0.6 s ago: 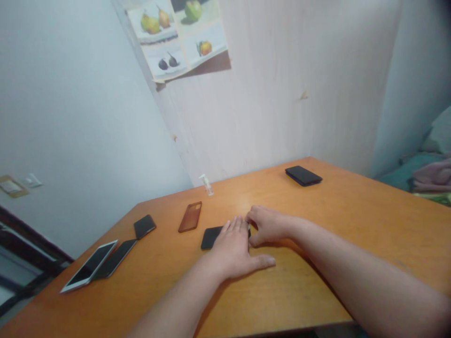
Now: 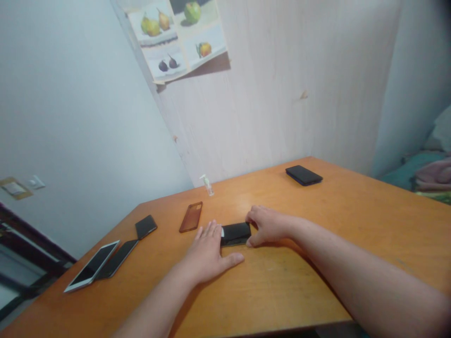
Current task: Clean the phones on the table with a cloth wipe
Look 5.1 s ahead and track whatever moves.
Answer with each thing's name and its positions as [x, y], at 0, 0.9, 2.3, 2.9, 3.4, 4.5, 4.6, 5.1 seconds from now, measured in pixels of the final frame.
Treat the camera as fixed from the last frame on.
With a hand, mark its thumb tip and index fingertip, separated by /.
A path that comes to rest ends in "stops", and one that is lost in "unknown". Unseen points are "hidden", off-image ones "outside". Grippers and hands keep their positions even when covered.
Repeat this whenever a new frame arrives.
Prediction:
white cloth wipe: [222, 232] [224, 235] [231, 242] [242, 233] [232, 251] [206, 248] [207, 243] [206, 247]
left hand: [240, 259]/[223, 227] [242, 265]/[225, 230] [247, 282]/[234, 234] [265, 281]/[247, 229] [241, 299]/[238, 241] [216, 281]/[210, 241] [218, 275]/[210, 238] [217, 280]/[209, 240]

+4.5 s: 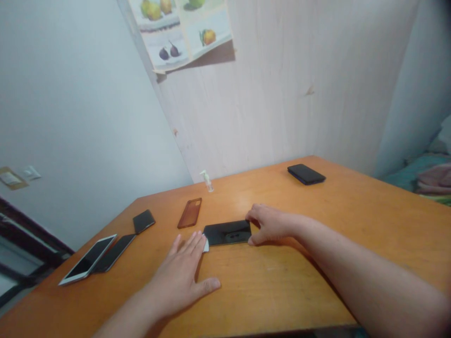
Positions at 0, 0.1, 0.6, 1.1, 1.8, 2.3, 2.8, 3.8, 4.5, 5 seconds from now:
white cloth wipe: [205, 244] [207, 240] [205, 243] [208, 244] [225, 231] [231, 233] [238, 233] [247, 237] [249, 226] [224, 229]
left hand: [215, 278]/[209, 238] [217, 272]/[209, 235] [216, 277]/[209, 237] [219, 281]/[211, 238] [239, 268]/[225, 228] [243, 269]/[231, 227] [254, 272]/[239, 227] [265, 285]/[249, 229] [267, 266]/[250, 218] [235, 259]/[225, 224]

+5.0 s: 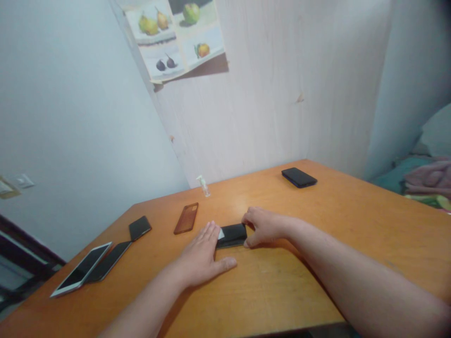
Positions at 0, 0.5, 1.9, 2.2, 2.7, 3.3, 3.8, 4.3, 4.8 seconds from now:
white cloth wipe: [220, 234] [236, 231] [214, 245] [211, 245] [245, 242] [212, 244] [244, 240] [213, 243] [195, 237]
black smartphone: [225, 236] [224, 236] [225, 236] [225, 236] [222, 236] [226, 237] [224, 236] [232, 236] [236, 235]
left hand: [231, 263]/[221, 228] [253, 269]/[234, 225] [222, 289]/[215, 239] [221, 289]/[212, 239] [262, 298]/[247, 232] [221, 286]/[213, 238] [260, 288]/[247, 231] [214, 250]/[219, 238] [193, 224]/[200, 228]
right hand: [248, 248]/[246, 229] [248, 247]/[248, 229] [248, 247]/[248, 230] [249, 248]/[248, 229] [249, 248]/[247, 230] [249, 249]/[249, 231] [249, 248]/[250, 232] [250, 246]/[250, 232] [245, 238]/[247, 228]

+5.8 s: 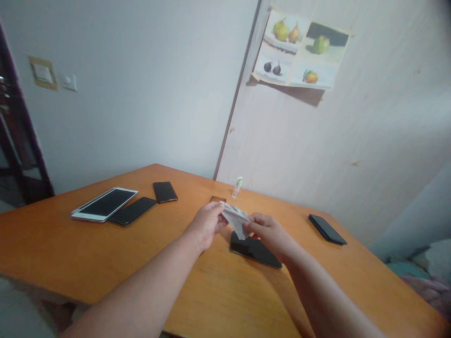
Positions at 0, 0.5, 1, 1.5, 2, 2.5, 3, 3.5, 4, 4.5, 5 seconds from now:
white cloth wipe: [236, 219] [242, 228] [248, 233] [239, 226] [245, 230] [245, 231] [242, 234] [244, 235] [235, 242] [235, 244] [233, 240]
black smartphone: [256, 251] [256, 251] [256, 251] [256, 251] [256, 251] [256, 251] [256, 251] [251, 249] [242, 238] [250, 239] [242, 235]
left hand: [226, 207]/[229, 208] [225, 208]/[223, 207] [248, 226]/[246, 227] [243, 221]/[240, 220] [244, 225]/[242, 222] [243, 227]/[241, 227] [247, 225]/[243, 231] [240, 240]/[239, 225] [235, 255]/[239, 229] [235, 257]/[239, 227] [235, 257]/[238, 221]
right hand: [243, 225]/[246, 233] [253, 228]/[255, 234] [255, 227]/[257, 235] [252, 222]/[251, 227] [251, 225]/[249, 230] [251, 223]/[249, 231] [245, 228]/[247, 230] [247, 234]/[246, 235] [241, 248]/[236, 250] [239, 255]/[235, 254] [238, 247]/[238, 251]

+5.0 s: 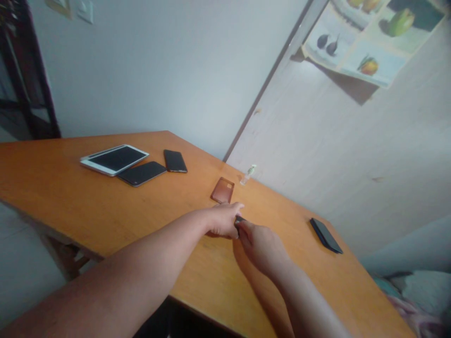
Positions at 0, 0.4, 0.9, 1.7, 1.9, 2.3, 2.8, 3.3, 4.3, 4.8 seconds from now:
white cloth wipe: [237, 223] [238, 225] [242, 227] [254, 236] [255, 230] [258, 244] [265, 244] [269, 245] [275, 249] [253, 240]
black smartphone: [241, 221] [247, 223] [253, 229] [255, 232] [253, 232] [257, 235] stops
left hand: [236, 239]/[245, 207] [236, 239]/[244, 205] [243, 240]/[246, 218] [246, 242]/[246, 225] stops
right hand: [242, 231]/[239, 234] [242, 233]/[239, 236] [244, 242]/[241, 229] [256, 250]/[251, 235] [257, 245]/[253, 232] [261, 258]/[257, 241] [265, 257]/[262, 242] [268, 258]/[267, 243] [273, 263]/[273, 246] [253, 260]/[255, 240]

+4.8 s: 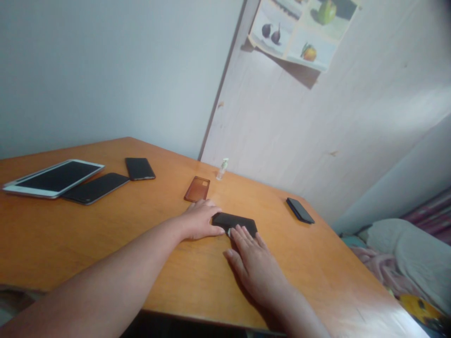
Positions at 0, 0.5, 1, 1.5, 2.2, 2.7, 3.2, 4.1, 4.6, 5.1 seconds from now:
white cloth wipe: [230, 232] [232, 222] [235, 212] [232, 218] [240, 208] [228, 217] [226, 221] [231, 229] [234, 233] [242, 229]
black smartphone: [235, 224] [232, 220] [229, 217] [236, 220] [234, 222] [236, 221] stops
left hand: [225, 233]/[223, 217] [227, 231]/[219, 218] [231, 234]/[218, 218] [234, 240]/[224, 219] [232, 241]/[226, 215] [231, 238]/[226, 215] [232, 239]/[225, 212] [234, 241]/[226, 219] [231, 239]/[226, 219] [228, 234]/[226, 223]
right hand: [231, 251]/[233, 232] [232, 234]/[232, 222] [241, 220]/[233, 215] [237, 223]/[233, 226] [239, 216]/[236, 208] [233, 223]/[227, 214] [234, 226]/[226, 219] unknown

